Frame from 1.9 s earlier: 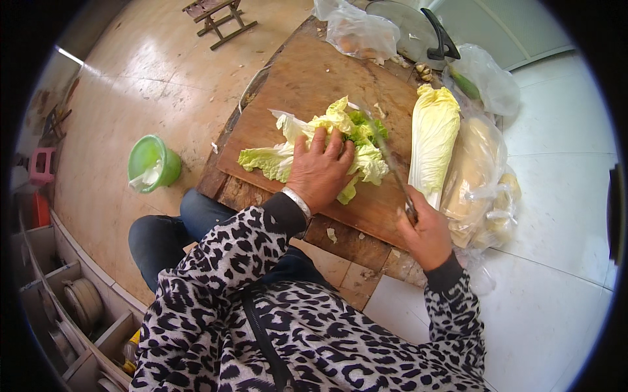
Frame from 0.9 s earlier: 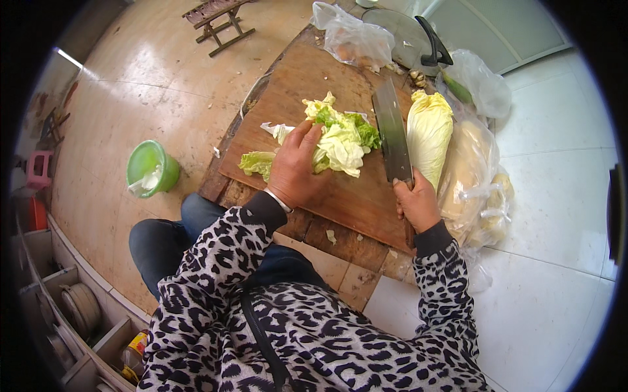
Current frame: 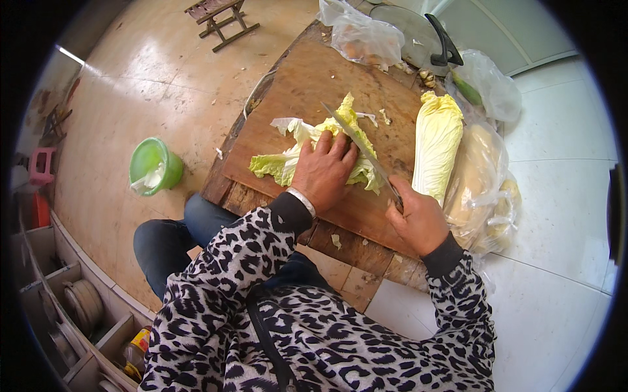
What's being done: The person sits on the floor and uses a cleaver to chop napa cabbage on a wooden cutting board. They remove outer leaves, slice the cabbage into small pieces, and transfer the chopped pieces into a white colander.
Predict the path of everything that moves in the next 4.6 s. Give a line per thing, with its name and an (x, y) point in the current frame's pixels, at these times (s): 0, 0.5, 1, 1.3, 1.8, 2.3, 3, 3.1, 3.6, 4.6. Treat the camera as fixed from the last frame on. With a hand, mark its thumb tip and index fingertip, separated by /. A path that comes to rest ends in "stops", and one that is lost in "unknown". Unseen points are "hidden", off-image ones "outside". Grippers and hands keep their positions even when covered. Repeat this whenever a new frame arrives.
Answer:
steel cleaver with wooden handle: (363, 149) (365, 135) (357, 146) (355, 136) (359, 149) (356, 132) (355, 148) (358, 151) (385, 172) (389, 182)
pile of napa cabbage leaves: (322, 149) (321, 149) (322, 149) (321, 149) (324, 149) (323, 149) (329, 148) (329, 148) (332, 151) (334, 154)
left hand: (347, 178)/(354, 143) (355, 183)/(353, 145) (358, 177)/(354, 147) (354, 178)/(353, 148) (355, 178)/(352, 149) (351, 180)/(351, 150) (347, 174)/(351, 157) (349, 175)/(351, 154) (346, 180)/(351, 163) (345, 177)/(349, 163)
right hand: (391, 204)/(392, 182) (377, 173)/(379, 153) (388, 199)/(388, 177) (374, 172)/(373, 152) (396, 204)/(395, 180) (372, 173)/(372, 154) (377, 191)/(377, 170) (372, 183)/(374, 165) (398, 228)/(402, 211) (397, 226)/(401, 214)

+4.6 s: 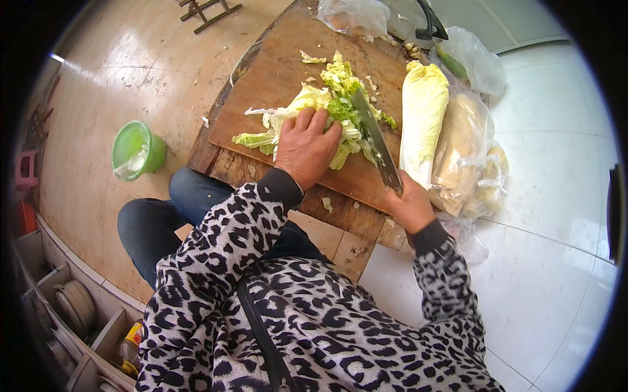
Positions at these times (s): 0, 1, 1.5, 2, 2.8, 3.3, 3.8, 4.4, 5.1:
steel cleaver with wooden handle: (378, 145) (347, 121) (357, 129) (345, 112) (327, 111) (340, 125) (330, 106) (345, 127) (356, 142)
left hand: (334, 139)/(338, 125) (335, 136)/(336, 123) (333, 135)/(333, 123) (330, 139)/(332, 122) (324, 139)/(329, 121) (322, 141)/(328, 124) (318, 143)/(326, 127) stops
right hand: (388, 188)/(391, 177) (363, 161)/(366, 147) (381, 181)/(383, 166) (360, 154)/(362, 144) (354, 142)/(351, 126) (380, 171)/(374, 149) (352, 143)/(352, 130) (366, 174)/(371, 163) (376, 194)/(378, 182)

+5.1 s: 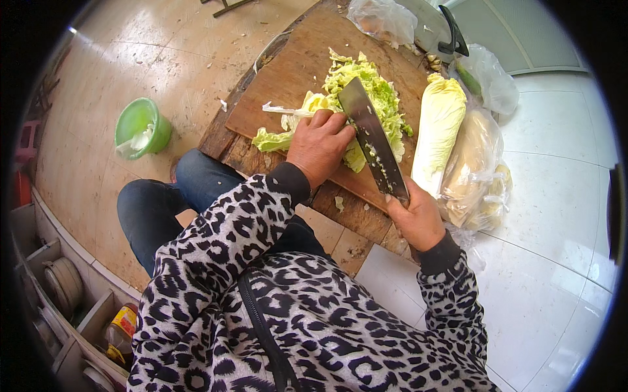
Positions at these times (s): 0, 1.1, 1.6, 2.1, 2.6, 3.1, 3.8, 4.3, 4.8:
steel cleaver with wooden handle: (375, 145) (368, 140) (374, 129) (350, 124) (359, 121) (349, 137) (354, 114) (345, 133) (351, 116)
left hand: (341, 143)/(348, 131) (336, 140)/(344, 127) (330, 140)/(340, 126) (331, 140)/(339, 125) (310, 129)/(315, 116) (310, 134)/(315, 110) (319, 143)/(327, 121) (317, 137)/(321, 125) (311, 146)/(323, 126)
right hand: (390, 198)/(391, 187) (377, 185)/(377, 173) (383, 181)/(386, 175) (366, 172)/(370, 163) (368, 168)/(368, 165) (366, 187)/(372, 178) (359, 160)/(365, 151) (370, 181)/(375, 169) (367, 163)/(372, 154)

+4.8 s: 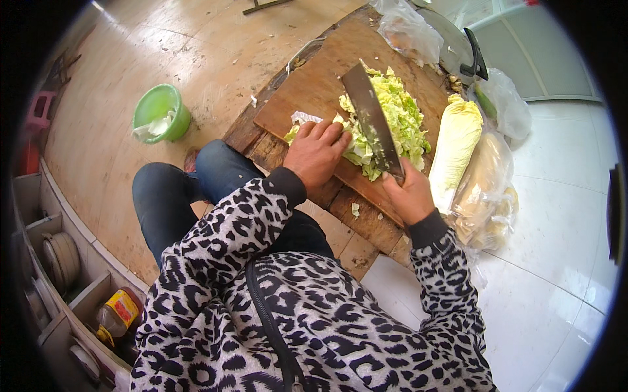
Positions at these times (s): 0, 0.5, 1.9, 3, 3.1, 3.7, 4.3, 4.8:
steel cleaver with wooden handle: (376, 127) (367, 141) (359, 142) (353, 138) (351, 133) (343, 136) (343, 126) (333, 131)
left hand: (335, 151)/(348, 133) (339, 146)/(341, 136) (325, 154)/(335, 136) (330, 141)/(334, 134) (328, 142)/(333, 133) (312, 150)/(317, 129) (311, 155)/(313, 134) (309, 146)/(311, 133)
right hand: (386, 173)/(391, 165) (383, 188)/(389, 180) (378, 193)/(386, 187) (372, 182)/(380, 173) (369, 176)/(376, 165) (368, 184)/(374, 175) (360, 174)/(366, 167) (366, 175)/(368, 165)

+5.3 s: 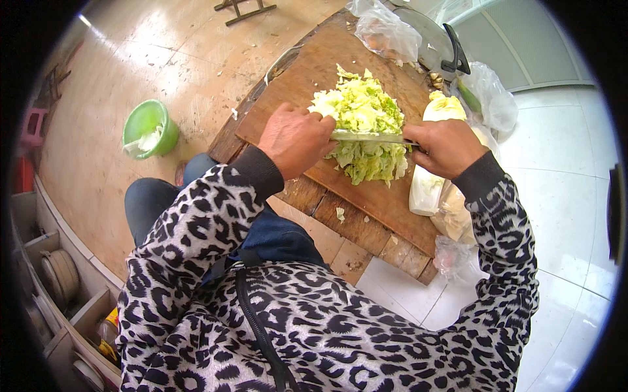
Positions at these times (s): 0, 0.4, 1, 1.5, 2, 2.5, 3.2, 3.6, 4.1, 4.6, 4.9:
steel cleaver with wooden handle: (371, 138) (380, 130) (390, 132) (413, 134) (424, 164) (399, 169) (410, 144) (371, 61) (366, 58) stops
left hand: (330, 142)/(324, 128) (331, 135)/(328, 137) (345, 130)/(336, 101) (414, 173)/(409, 113) (372, 96)/(358, 74) (356, 102)/(349, 70) (309, 95)/(301, 82) (282, 101)/(276, 91) (279, 104)/(277, 95) (278, 107)/(274, 100) (278, 115)/(272, 102)
right hand: (418, 148)/(415, 138) (407, 137)/(405, 129) (426, 153)/(432, 146) (433, 165)/(406, 170) (436, 192)/(418, 202) (432, 196)/(433, 189) (436, 184)/(444, 176) (398, 83)/(399, 82) (390, 76)/(400, 71) (471, 97)/(481, 94) (476, 85)/(483, 72)

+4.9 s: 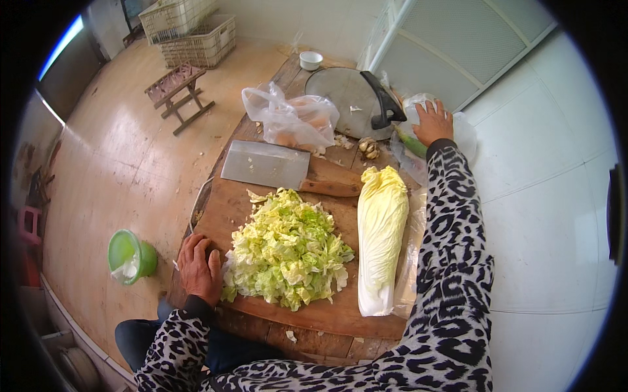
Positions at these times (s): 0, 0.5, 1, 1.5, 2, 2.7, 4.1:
steel cleaver with wooden handle: (277, 168) (277, 168) (277, 168) (277, 168) (277, 168) (277, 168) (305, 156)
white plastic colander: hidden (429, 115) (429, 116) (429, 114) (441, 114) (466, 80) (202, 209)
empty translucent plastic bag: (449, 129) (461, 157) (457, 162) stops
left hand: (214, 254)/(206, 242) (213, 257)/(205, 243) (210, 260)/(203, 246) (211, 263)/(203, 246) (216, 262)/(206, 244) (218, 253)/(209, 240) (182, 234)/(190, 236)
right hand: (418, 126)/(422, 107) (436, 164)/(441, 162) (420, 127)/(421, 127) (421, 123)/(420, 124) (424, 124)/(429, 124) (467, 107)/(471, 112) (331, 182)/(330, 167)

